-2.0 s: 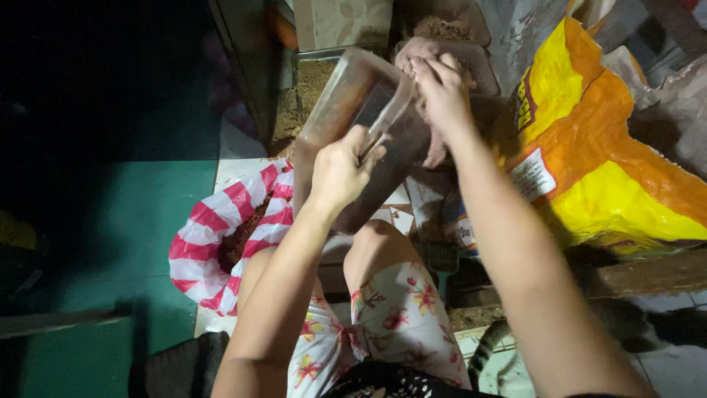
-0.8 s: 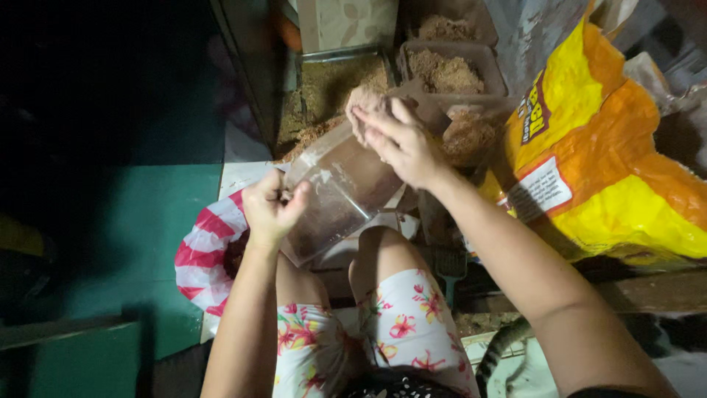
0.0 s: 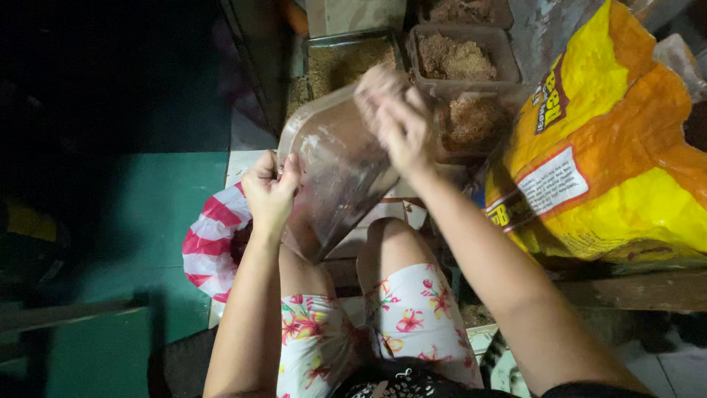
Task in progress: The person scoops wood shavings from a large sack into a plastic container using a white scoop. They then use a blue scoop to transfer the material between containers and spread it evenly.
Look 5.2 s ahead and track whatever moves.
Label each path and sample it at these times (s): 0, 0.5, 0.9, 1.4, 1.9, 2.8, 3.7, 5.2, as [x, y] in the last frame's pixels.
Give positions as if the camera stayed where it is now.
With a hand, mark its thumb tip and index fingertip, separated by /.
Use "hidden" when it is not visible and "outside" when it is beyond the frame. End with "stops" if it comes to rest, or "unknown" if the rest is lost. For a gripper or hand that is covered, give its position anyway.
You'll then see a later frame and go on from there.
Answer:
translucent plastic tub: [340, 171] [308, 127] [324, 143] [271, 124] [252, 115] [312, 148] [144, 190] outside
pinkish cleaning rag: [381, 91] [348, 92] [398, 96] [350, 114] [347, 125] [407, 98] [329, 167] outside
left hand: [295, 156]/[290, 176] [278, 110]/[276, 112] [296, 131]/[291, 136] [223, 113]/[224, 127] [199, 112]/[207, 122] [240, 152]/[243, 141] [119, 197]/[98, 204] [31, 284]/[22, 290]
right hand: [383, 110]/[378, 112] [345, 122]/[358, 86] [387, 58]/[378, 47] [356, 113]/[351, 111] [337, 137]/[342, 127] [409, 79]/[399, 87] [329, 140]/[316, 147] outside

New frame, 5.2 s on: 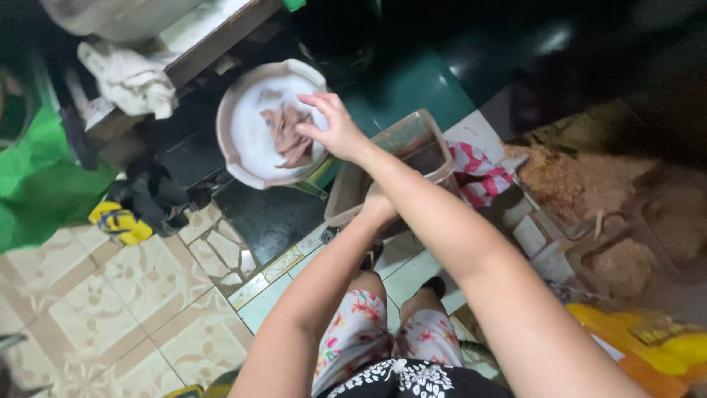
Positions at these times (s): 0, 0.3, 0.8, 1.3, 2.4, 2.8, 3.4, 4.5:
translucent plastic tub: [395, 168] [388, 182] [515, 248] [518, 292] [487, 290] stops
large yellow and orange sack of wood shavings: [646, 354] [646, 354] [646, 354] [646, 354] outside outside outside outside
left hand: [419, 188]/[411, 180] [433, 227]/[420, 216] [462, 319]/[468, 299] [470, 264]/[465, 258] [547, 372]/[557, 362] outside/[606, 391] [533, 355]/[542, 342] [558, 396]/[551, 372]
right hand: [302, 129]/[302, 99] [429, 170]/[453, 151] [516, 316]/[534, 311] [502, 339]/[507, 338] outside outside outside outside

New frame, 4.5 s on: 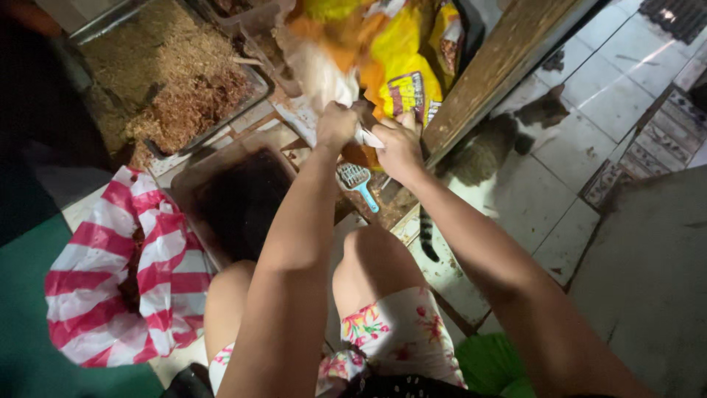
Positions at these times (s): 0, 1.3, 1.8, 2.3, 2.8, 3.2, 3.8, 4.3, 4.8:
large yellow and orange sack of wood shavings: [376, 66] [369, 76] [359, 75] [363, 93] [348, 103] [357, 92] [347, 126] [363, 115] [358, 105]
left hand: [362, 104]/[342, 113] [301, 170]/[292, 166] [351, 152]/[352, 129] [405, 167]/[405, 162] [391, 214]/[387, 203] [429, 136]/[424, 114] [415, 221]/[411, 219] [409, 208]/[412, 200] [405, 196]/[411, 181]
right hand: [380, 145]/[378, 140] [423, 81]/[436, 43] [406, 137]/[405, 100] [420, 101]/[413, 82] [423, 133]/[424, 114] [428, 129]/[463, 81] [388, 96]/[398, 65] [413, 95]/[431, 63] [431, 57]/[435, 41]

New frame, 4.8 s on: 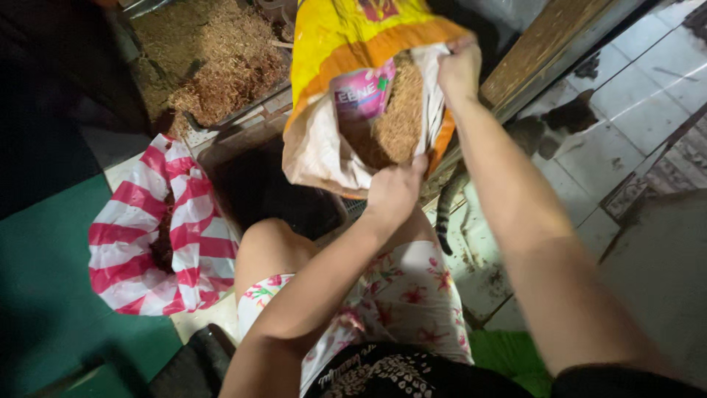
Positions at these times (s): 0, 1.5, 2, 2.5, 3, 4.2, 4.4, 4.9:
large yellow and orange sack of wood shavings: [373, 97] [371, 90] [360, 113] [361, 91] [360, 110] [338, 151] [346, 152] [345, 146]
left hand: [411, 175]/[417, 162] [304, 86]/[312, 57] [287, 176]/[296, 160] [288, 119]/[282, 90] [275, 64]/[278, 11] [271, 89]/[291, 97] [292, 90]/[266, 72] [272, 176]/[254, 140]
right hand: [442, 55]/[445, 41] [379, 67]/[385, 1] [413, 37]/[400, 28] [407, 48]/[402, 41] [388, 72]/[378, 60] [350, 79]/[356, 74] [355, 68]/[353, 70] [376, 48]/[383, 44]

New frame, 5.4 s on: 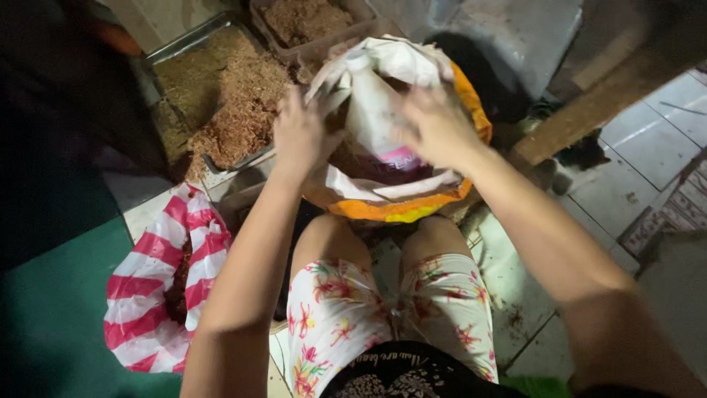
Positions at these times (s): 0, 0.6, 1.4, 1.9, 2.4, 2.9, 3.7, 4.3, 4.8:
large yellow and orange sack of wood shavings: [395, 130] [404, 134] [404, 120] [406, 119] [411, 124] [419, 124] [424, 119] [421, 117] [410, 117]
white cut-jug scoop with pink label: [381, 119] [381, 119] [381, 119] [381, 119] [394, 122] [403, 142] [415, 122] [426, 96] [413, 128]
left hand: [339, 136]/[317, 99] [320, 89]/[294, 58] [437, 214]/[443, 202] [446, 222]/[456, 197] [391, 204]/[385, 206] [393, 229]/[382, 211] [358, 151]/[334, 135] [347, 161]/[333, 144] [336, 167]/[322, 143]
right hand: [397, 137]/[397, 105] [453, 230]/[457, 206] [487, 76]/[476, 78] [405, 117]/[433, 78] [391, 134]/[390, 79] [363, 142]/[374, 107] [402, 147]/[405, 116] [439, 120]/[441, 92] [437, 148]/[437, 116]

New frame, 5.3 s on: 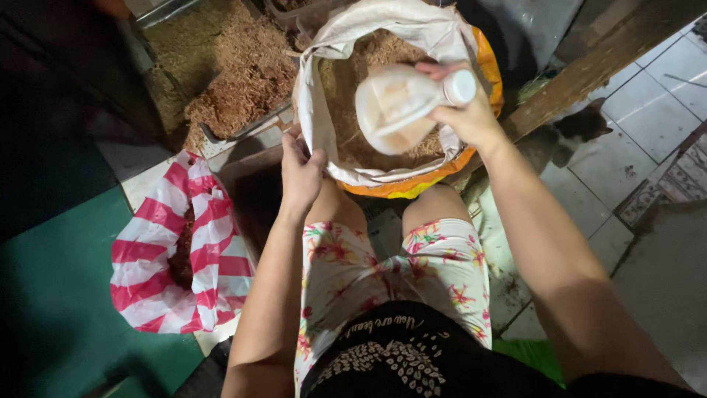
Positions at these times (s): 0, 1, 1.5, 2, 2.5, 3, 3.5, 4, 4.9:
large yellow and orange sack of wood shavings: [398, 97] [399, 96] [391, 105] [395, 106] [399, 107] [390, 105] [397, 106] [382, 109] [382, 109]
white cut-jug scoop with pink label: [403, 107] [418, 99] [429, 139] [419, 138] [417, 137] [407, 161] [409, 133] [404, 107] [216, 240]
left hand: [319, 151]/[306, 123] [322, 149]/[307, 126] [344, 157]/[312, 114] [347, 152]/[317, 113] [339, 155]/[343, 162] [367, 158]/[367, 148] [348, 163]/[351, 159] [308, 174]/[302, 170] [183, 279]/[184, 272]
right hand: [434, 113]/[438, 79] [437, 79]/[440, 51] [459, 132]/[465, 120] [445, 144]/[453, 130] [408, 147]/[415, 109] [411, 150]/[418, 151] [428, 139]/[429, 141] [463, 105]/[462, 117] [207, 224]/[205, 223]

